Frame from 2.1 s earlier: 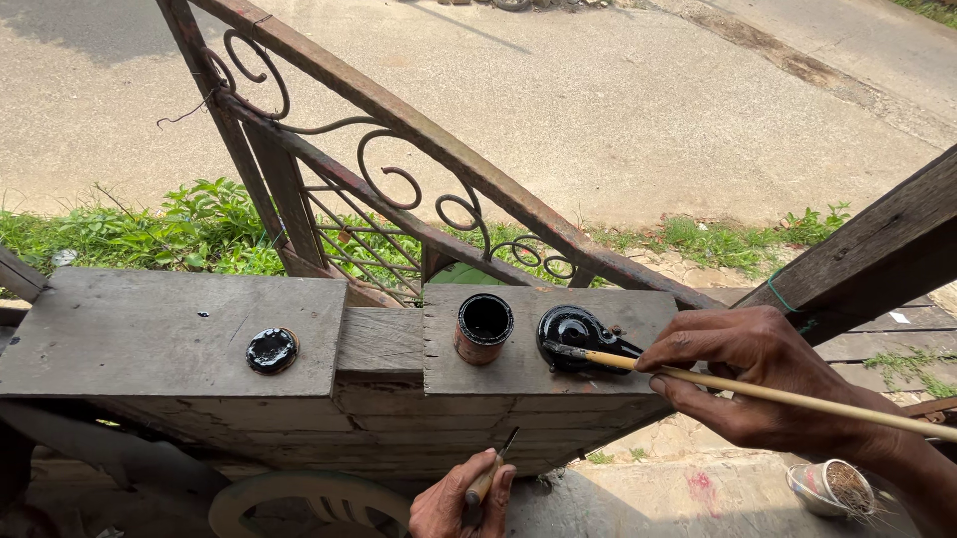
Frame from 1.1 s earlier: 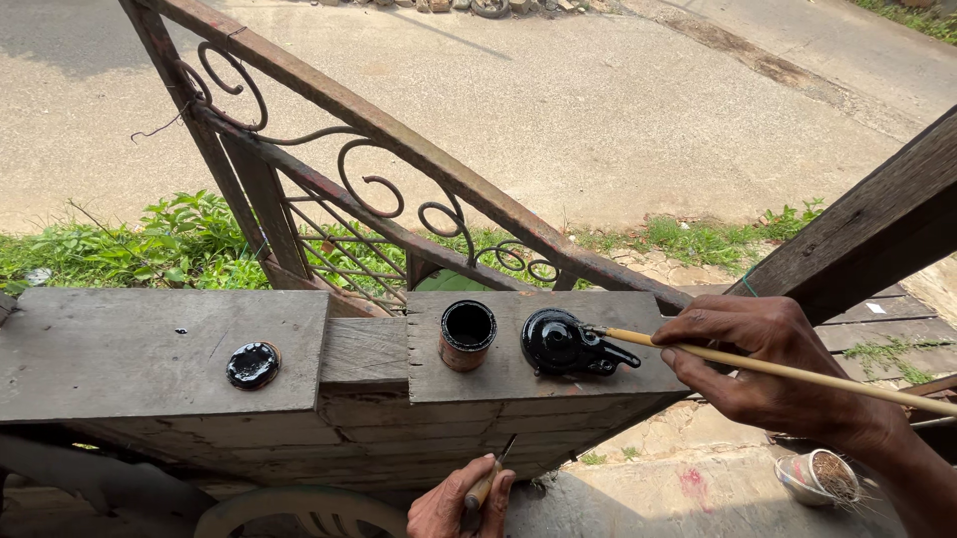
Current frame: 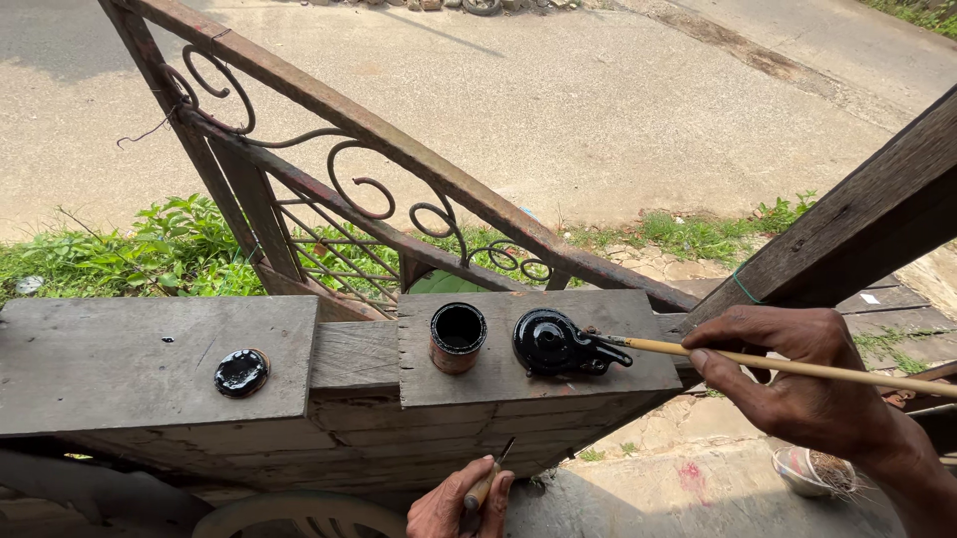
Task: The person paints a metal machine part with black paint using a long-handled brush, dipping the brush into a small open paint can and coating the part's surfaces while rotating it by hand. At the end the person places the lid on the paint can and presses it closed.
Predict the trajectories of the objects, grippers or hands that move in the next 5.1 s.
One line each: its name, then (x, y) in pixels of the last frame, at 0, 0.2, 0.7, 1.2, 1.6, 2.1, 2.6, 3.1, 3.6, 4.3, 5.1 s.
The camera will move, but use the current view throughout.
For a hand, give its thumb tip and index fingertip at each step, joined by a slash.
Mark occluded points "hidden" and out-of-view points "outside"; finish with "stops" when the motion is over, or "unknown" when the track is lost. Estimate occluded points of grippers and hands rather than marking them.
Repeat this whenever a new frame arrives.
long-handled paintbrush: (778, 365) (776, 374) (757, 404) (766, 410) (774, 420) (792, 399) (782, 357) (761, 384) (753, 439) (765, 428) (791, 448)
wooden-handled screwdriver: (486, 481) (487, 480) (465, 477) (477, 476) (466, 476) (477, 478) (472, 483) (472, 486) (472, 486) (474, 486) (486, 487)
left hand: (503, 471)/(485, 458) (505, 472)/(487, 459) (482, 466)/(470, 456) (493, 468)/(483, 451) (486, 463)/(478, 450) (497, 467)/(489, 454) (491, 470)/(483, 458) (493, 473)/(483, 461) (495, 475)/(485, 462) (497, 473)/(489, 463) (508, 476)/(498, 464)
right hand: (684, 361)/(680, 345) (669, 358)/(663, 338) (669, 396)/(663, 379) (691, 398)/(687, 383) (708, 410)/(702, 395) (704, 390)/(699, 378) (708, 358)/(703, 355) (675, 383)/(664, 371) (650, 428)/(644, 411) (681, 415)/(676, 396) (700, 430)/(694, 411)

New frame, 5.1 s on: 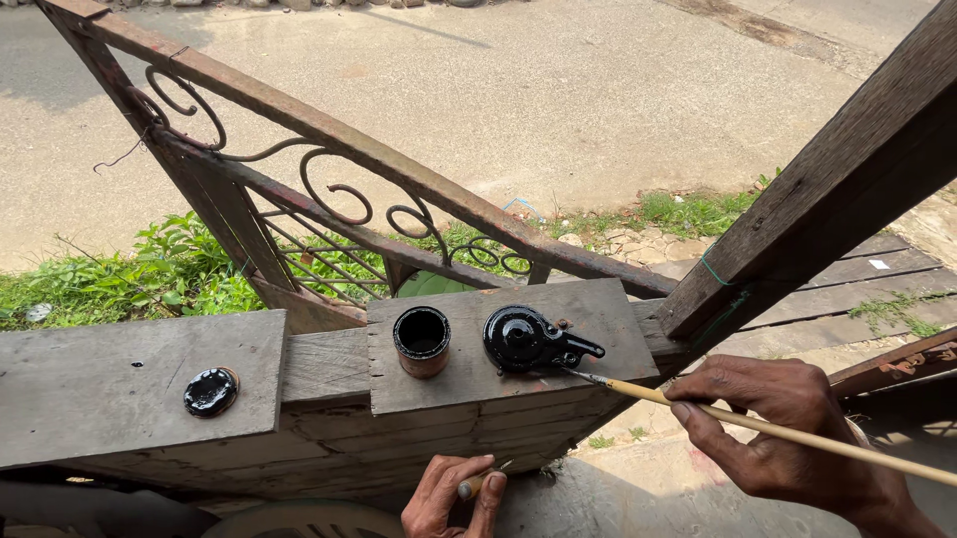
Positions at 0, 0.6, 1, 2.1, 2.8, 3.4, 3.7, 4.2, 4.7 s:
long-handled paintbrush: (763, 427) (802, 410) (767, 393) hidden hidden hidden hidden hidden hidden
wooden-handled screwdriver: (476, 483) (481, 476) (469, 477) (424, 473) (562, 458) (574, 443) (578, 449) (573, 459) (585, 467)
round paint can lid: (211, 392) (211, 392) (211, 392) (211, 392) (211, 392) (211, 392) (213, 382) (234, 385) (387, 320)
left hand: (497, 470)/(487, 459) (501, 466)/(493, 453) (491, 459)/(481, 443) (445, 461)/(442, 443) (440, 468)/(415, 435) (226, 426)/(214, 344) (199, 440)/(243, 361) (244, 422)/(251, 356) (405, 348)/(374, 306)
right hand: (673, 414)/(668, 396) (737, 392)/(731, 374) (676, 368)/(671, 350) (687, 399)/(666, 387) (586, 442)/(570, 422) (589, 433)/(574, 419) (596, 439)/(580, 424) (610, 455)/(591, 439) (610, 462)/(604, 442)

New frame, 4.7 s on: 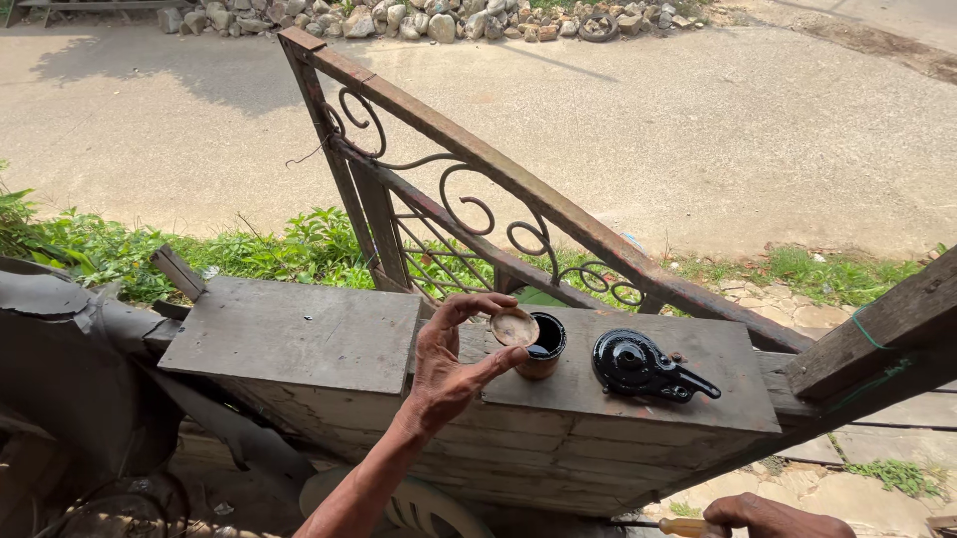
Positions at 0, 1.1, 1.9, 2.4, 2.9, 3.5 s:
wooden-handled screwdriver: (680, 526) (682, 534) hidden hidden hidden outside
round paint can lid: (513, 327) (539, 336) hidden hidden hidden (542, 349)
left hand: (524, 357)/(502, 313) (533, 358)/(532, 334) (603, 306)/(590, 276) (614, 306)/(592, 273) (608, 296)/(584, 252) (554, 406)/(510, 300)
right hand: (712, 529)/(706, 506) (699, 522)/(706, 521) outside/(698, 533) unknown

